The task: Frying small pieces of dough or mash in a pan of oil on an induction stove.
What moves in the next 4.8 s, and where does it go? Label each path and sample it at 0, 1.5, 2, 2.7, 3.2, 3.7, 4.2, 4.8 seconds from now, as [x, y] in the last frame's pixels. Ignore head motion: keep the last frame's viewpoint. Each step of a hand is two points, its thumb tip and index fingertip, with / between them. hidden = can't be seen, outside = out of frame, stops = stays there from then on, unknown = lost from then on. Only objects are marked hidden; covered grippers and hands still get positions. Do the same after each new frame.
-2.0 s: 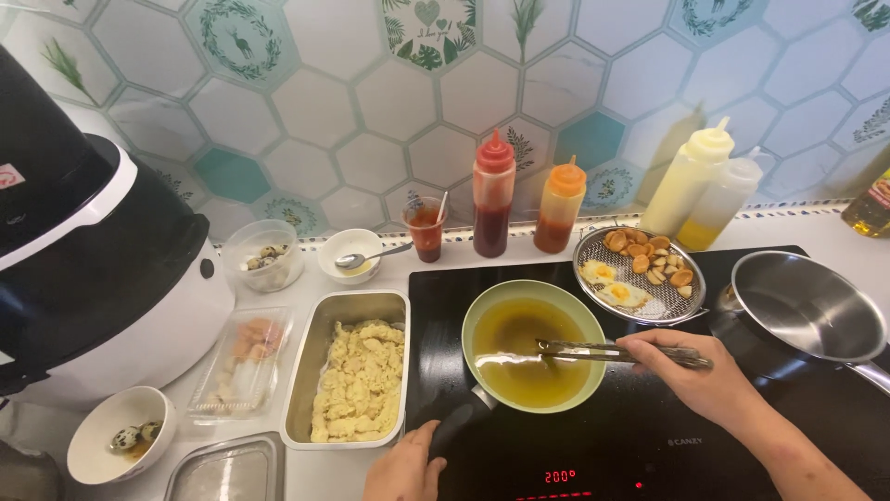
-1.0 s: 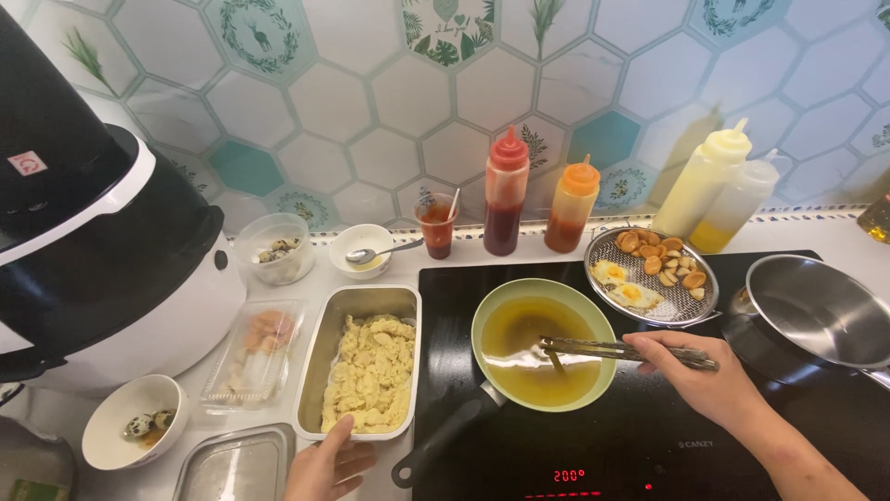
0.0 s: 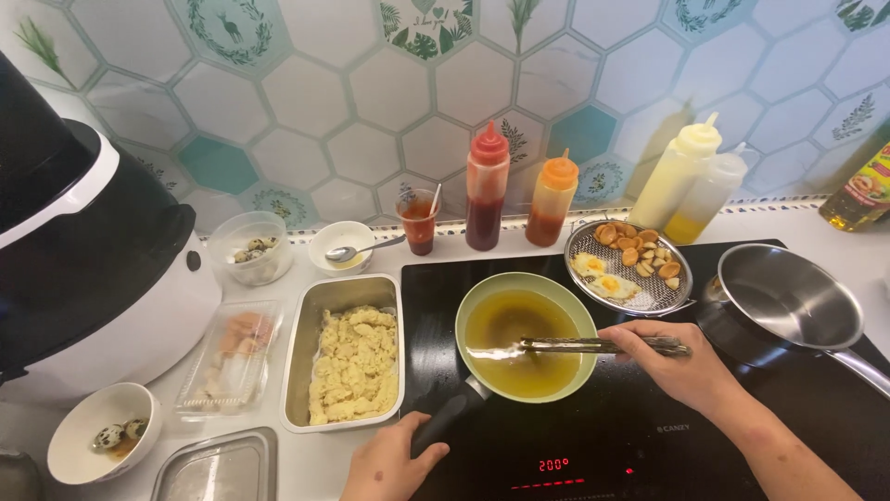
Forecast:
left hand: [443, 450]/[425, 423] [437, 445]/[417, 416] [422, 433]/[406, 432] [409, 439]/[402, 441] [415, 436]/[404, 436] stops

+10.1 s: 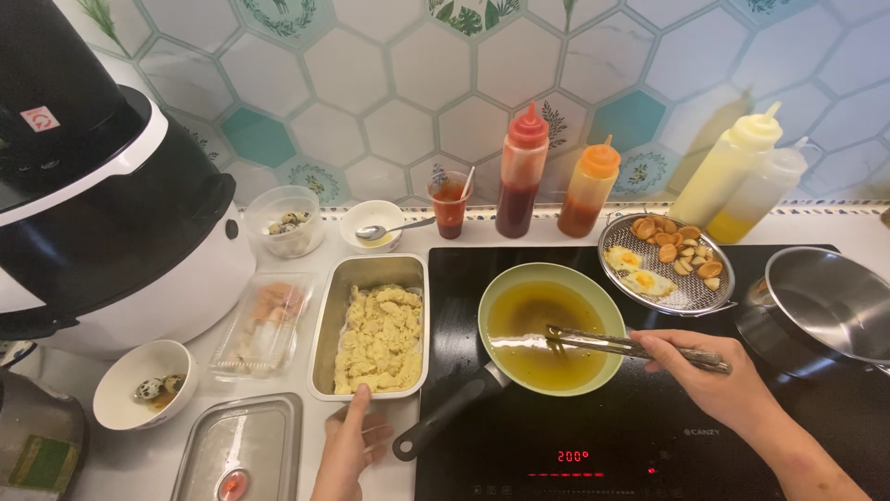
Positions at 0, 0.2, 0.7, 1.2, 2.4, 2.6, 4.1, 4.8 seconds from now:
pair of dark chopsticks: [637, 348] [637, 349] [636, 349] [630, 345] [641, 340] [639, 342] [634, 368] [633, 367]
left hand: [363, 387]/[374, 403] [365, 381]/[312, 395] [363, 383]/[335, 373] [366, 379]/[335, 369] [429, 417]/[431, 409] [431, 417]/[434, 411] stops
right hand: [649, 346]/[636, 337] [650, 348]/[637, 337] [650, 349]/[637, 337] [644, 343]/[632, 333] [656, 336]/[643, 327] [655, 338]/[641, 330] [647, 364]/[633, 354] [647, 367]/[632, 354]

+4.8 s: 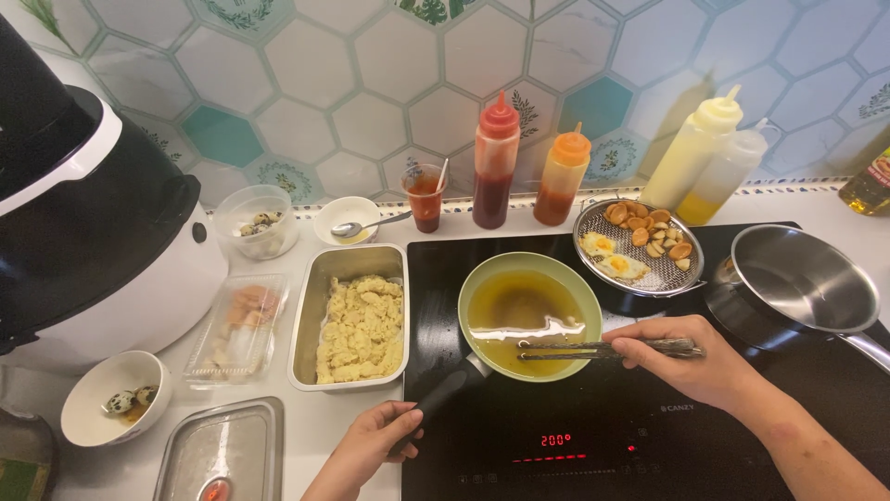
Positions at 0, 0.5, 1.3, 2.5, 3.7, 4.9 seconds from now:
pair of dark chopsticks: [609, 351] [607, 349] [616, 332] [404, 278] [597, 277] [413, 314]
pale yellow dough piece: hidden hidden hidden [363, 295] [536, 311] [536, 311]
left hand: [416, 413]/[419, 412] [417, 413]/[420, 413] [413, 407]/[420, 418] [336, 389]/[363, 380] [333, 386]/[354, 375] [334, 385]/[356, 376]
right hand: [623, 350]/[609, 338] [621, 348]/[607, 338] [640, 327]/[621, 325] [404, 281]/[402, 276] [634, 249]/[608, 263] [431, 280]/[424, 304]

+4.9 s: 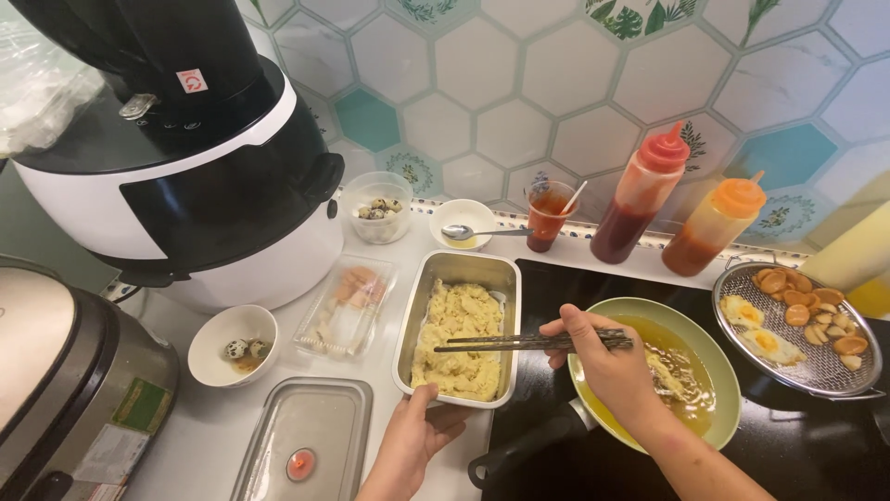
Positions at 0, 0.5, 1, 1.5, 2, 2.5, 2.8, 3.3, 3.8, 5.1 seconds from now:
pair of dark chopsticks: [535, 342] [497, 299] [682, 276] [781, 346] [503, 375] [533, 385] [532, 366] [724, 332] [786, 406] [628, 327]
pale yellow dough piece: hidden [462, 292] [520, 278] [654, 405] stops
pale yellow dough piece: hidden hidden hidden hidden [444, 384] [444, 384] [442, 381] [538, 303] [619, 401] [619, 401]
right hand: [567, 313]/[547, 334] [514, 285]/[507, 292] [759, 241]/[702, 268] [807, 322]/[783, 331] [513, 396]/[509, 383] [539, 415]/[533, 402] [547, 359]/[546, 367] [812, 305]/[749, 332] [834, 395]/[804, 396] [681, 296]/[644, 322]

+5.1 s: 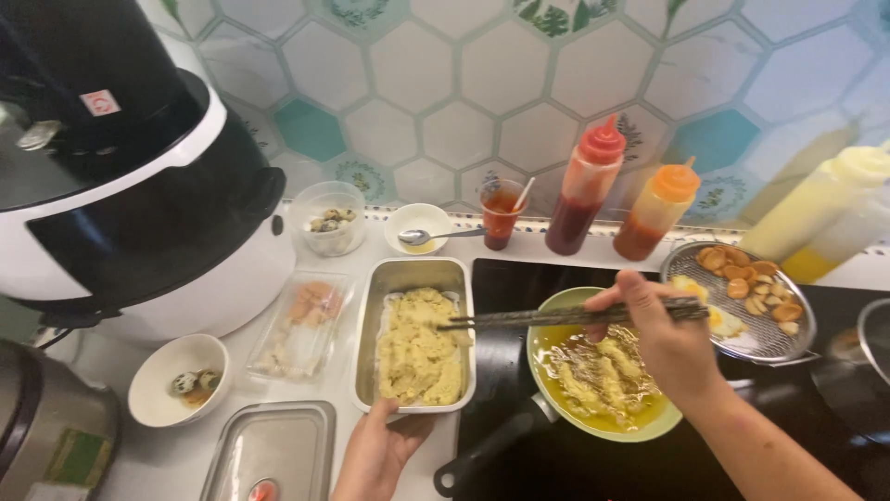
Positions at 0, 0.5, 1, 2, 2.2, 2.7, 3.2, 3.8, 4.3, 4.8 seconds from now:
pair of dark chopsticks: [577, 317] [788, 389] [783, 372] [461, 310] [459, 306] [449, 315] [524, 269] [757, 365] [727, 425] [729, 406]
rectangular metal container of dough: [416, 334] [409, 340] [400, 349] [400, 349] [402, 352] [373, 383] [357, 396] [330, 433] stops
grey lid with red valve: [268, 466] [268, 466] [268, 466] outside outside [366, 377] [353, 386] [310, 426] stops
pale yellow dough piece: [448, 331] [647, 344] [634, 350] hidden hidden hidden hidden hidden hidden hidden
left hand: [394, 402]/[413, 384] [388, 407]/[401, 385] [344, 429]/[336, 439] [251, 470]/[226, 478] [231, 464]/[215, 471] [321, 332]/[302, 315] [308, 349]/[298, 337] [299, 351]/[264, 309] [558, 464]/[552, 437] outside
right hand: [622, 282]/[592, 311] [850, 374]/[805, 380] [813, 355]/[793, 351] [448, 326]/[468, 293] [451, 330]/[461, 301] [453, 335]/[443, 329] [508, 276]/[496, 275] [799, 342]/[763, 352] [767, 417]/[735, 416] [762, 399]/[732, 396]

